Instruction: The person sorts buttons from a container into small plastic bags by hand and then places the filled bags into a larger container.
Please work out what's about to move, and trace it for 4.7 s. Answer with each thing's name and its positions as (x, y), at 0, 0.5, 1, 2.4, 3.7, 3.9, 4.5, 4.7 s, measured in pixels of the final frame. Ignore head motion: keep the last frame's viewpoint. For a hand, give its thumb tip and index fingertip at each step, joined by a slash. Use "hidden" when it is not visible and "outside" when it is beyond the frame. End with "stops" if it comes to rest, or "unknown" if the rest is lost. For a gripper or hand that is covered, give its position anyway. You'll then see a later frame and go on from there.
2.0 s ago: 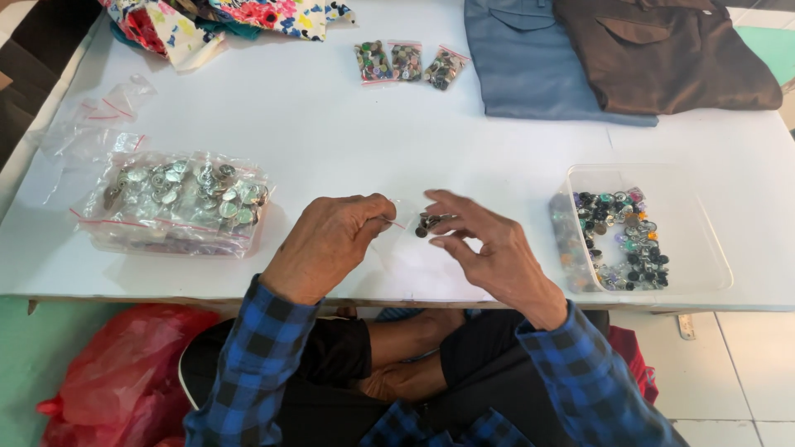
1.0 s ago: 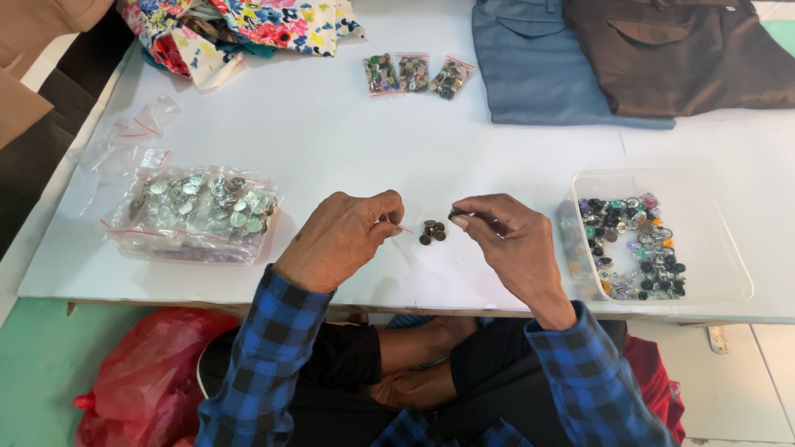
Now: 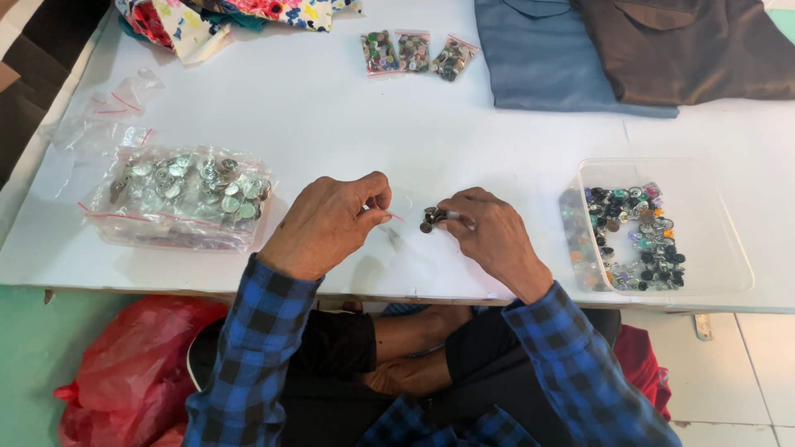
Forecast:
small clear zip bag: (393, 228) (396, 228) (400, 231) (394, 224) (400, 218) (404, 195) (399, 199) (397, 200)
dark round button: (442, 215) (457, 208) (412, 193) hidden hidden hidden hidden hidden
small pile of dark buttons: (429, 220) (429, 220) (429, 220) (429, 220) (410, 220) (411, 205) stops
left hand: (377, 213)/(380, 213) (384, 211)/(385, 213) (394, 209)/(397, 209) (384, 207)/(384, 207) (393, 201)/(387, 201) (401, 177)/(379, 132) (396, 169)/(385, 157) (394, 169)/(382, 157)
right hand: (448, 221)/(439, 206) (464, 219)/(459, 202) (426, 202)/(410, 182) (415, 196)/(401, 175) (398, 220)/(408, 159) (414, 187)/(414, 143) (398, 164)/(395, 158) (396, 162)/(392, 160)

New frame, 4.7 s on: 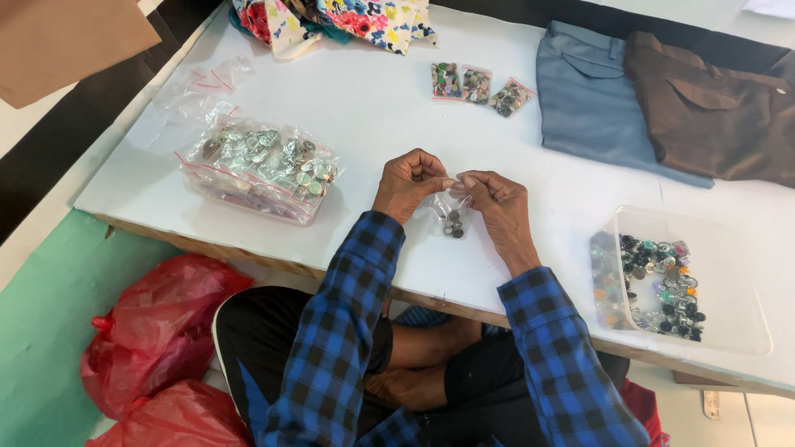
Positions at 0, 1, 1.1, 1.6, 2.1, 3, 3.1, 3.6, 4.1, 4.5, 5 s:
small clear zip bag: (452, 211) (449, 196) (449, 203) (455, 191) (324, 184) hidden hidden hidden hidden hidden hidden
small pile of dark buttons: (453, 226) (447, 212) (447, 219) (454, 210) (315, 211) hidden hidden hidden hidden hidden hidden
left hand: (453, 184)/(444, 171) (449, 171)/(432, 157) (453, 178)/(437, 160) (457, 203)/(446, 181) (324, 187)/(314, 181) (233, 165)/(222, 144) (231, 164)/(224, 144) (239, 161)/(227, 143) (237, 164)/(225, 144) (252, 162)/(243, 138) (645, 287)/(652, 273)
right hand: (463, 176)/(457, 174) (460, 172)/(458, 157) (460, 179)/(458, 172) (470, 175)/(472, 169) (348, 154)/(355, 146) (244, 163)/(247, 137) (243, 162)/(249, 136) (250, 159)/(247, 133) (245, 160)/(245, 131) (290, 151)/(293, 122) (679, 259)/(656, 251)

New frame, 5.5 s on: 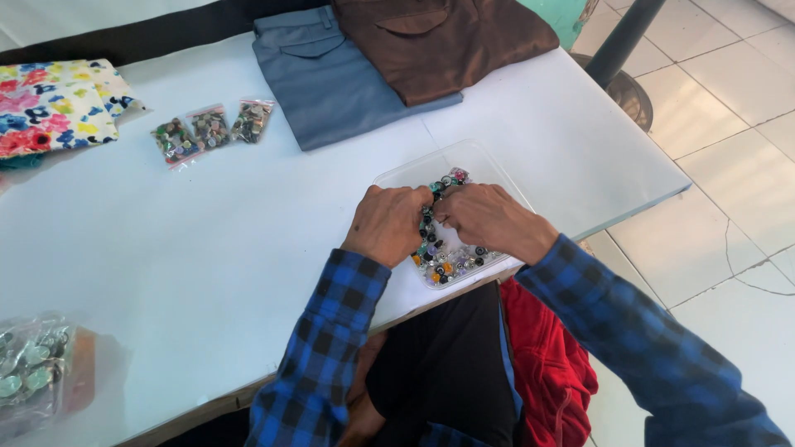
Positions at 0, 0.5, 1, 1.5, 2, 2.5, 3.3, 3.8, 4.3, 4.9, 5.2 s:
few brown buttons: hidden (430, 206) (421, 205) (414, 204) (416, 207) (409, 205) (408, 207) (407, 210) (414, 208) (357, 221) (258, 258)
left hand: (416, 219)/(429, 206) (428, 216)/(431, 198) (401, 194)/(399, 185) (405, 209)/(414, 203) (423, 216)/(423, 206) (410, 206)/(409, 205) (411, 210)/(409, 207) (408, 213)/(410, 210) (412, 211)/(413, 210) (351, 230)/(343, 231) (254, 275)/(248, 268)
right hand: (456, 222)/(446, 225) (441, 204)/(437, 201) (423, 223)/(421, 229) (439, 207)/(433, 212) (436, 205)/(427, 207) (439, 209)/(424, 204) (438, 209)/(427, 211) (437, 215)/(428, 211) (430, 202)/(417, 201) (360, 225)/(339, 217) (260, 262)/(245, 259)

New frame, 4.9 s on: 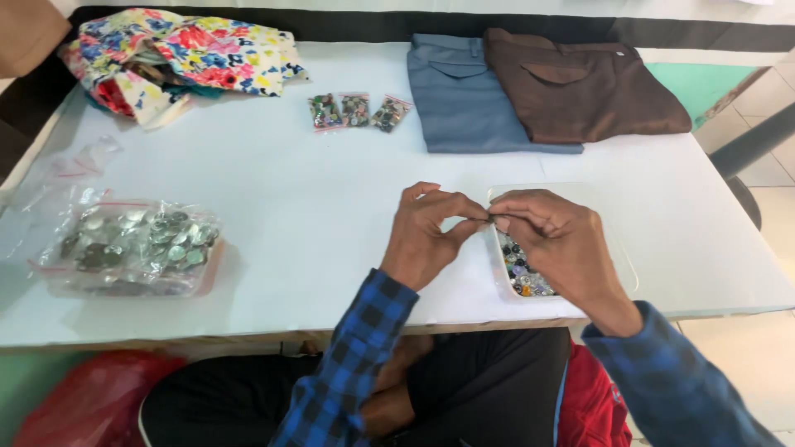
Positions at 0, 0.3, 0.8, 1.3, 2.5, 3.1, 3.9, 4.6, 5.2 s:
few brown buttons: (489, 217) (380, 223) (368, 231) (367, 231) (374, 231) (373, 240) stops
pinch of dark buttons: hidden hidden hidden hidden hidden hidden hidden (542, 227) (525, 231)
left hand: (485, 223)/(483, 220) (377, 235)/(377, 227) (362, 237)/(365, 230) (362, 243)/(360, 220) (366, 237)/(365, 221) (359, 241)/(368, 219) (526, 237)/(535, 227) (539, 238)/(538, 224) (525, 239)/(531, 233)
right hand: (503, 219)/(489, 206) (387, 226)/(378, 219) (377, 236)/(366, 227) (378, 246)/(365, 222) (378, 236)/(372, 218) (393, 232)/(391, 205) (571, 241)/(567, 241) (564, 229)/(549, 218) (574, 246)/(560, 242)

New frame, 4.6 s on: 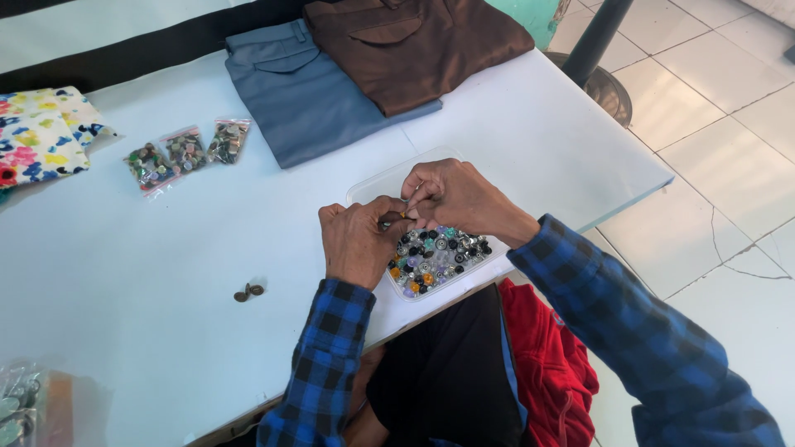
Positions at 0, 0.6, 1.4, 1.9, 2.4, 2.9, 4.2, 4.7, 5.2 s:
right hand: (422, 211)/(404, 205) (449, 216)/(437, 216) (433, 202)/(414, 203) (450, 200)/(438, 211) (462, 236)/(450, 253) (463, 201)/(447, 209) (457, 217)/(451, 220) (448, 226)/(452, 226) (434, 211)/(421, 217)

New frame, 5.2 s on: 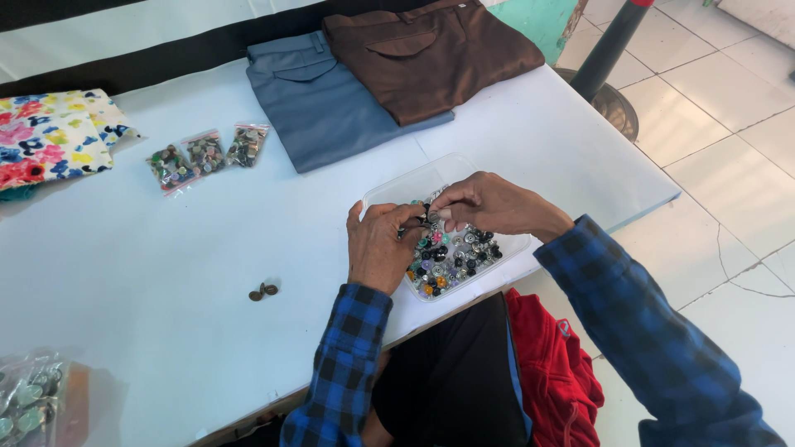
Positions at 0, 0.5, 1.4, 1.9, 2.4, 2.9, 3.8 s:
left hand: (420, 230)/(423, 214) (422, 228)/(427, 224) (421, 234)/(427, 231) (417, 236)/(421, 233) (420, 235)/(426, 231) (422, 234)/(428, 228) (425, 224)/(432, 216)
right hand: (445, 215)/(432, 221) (443, 219)/(426, 228) (454, 235)/(454, 235) (462, 233)/(461, 235) (463, 228)/(466, 234) (459, 218)/(441, 229) (449, 223)/(441, 220)

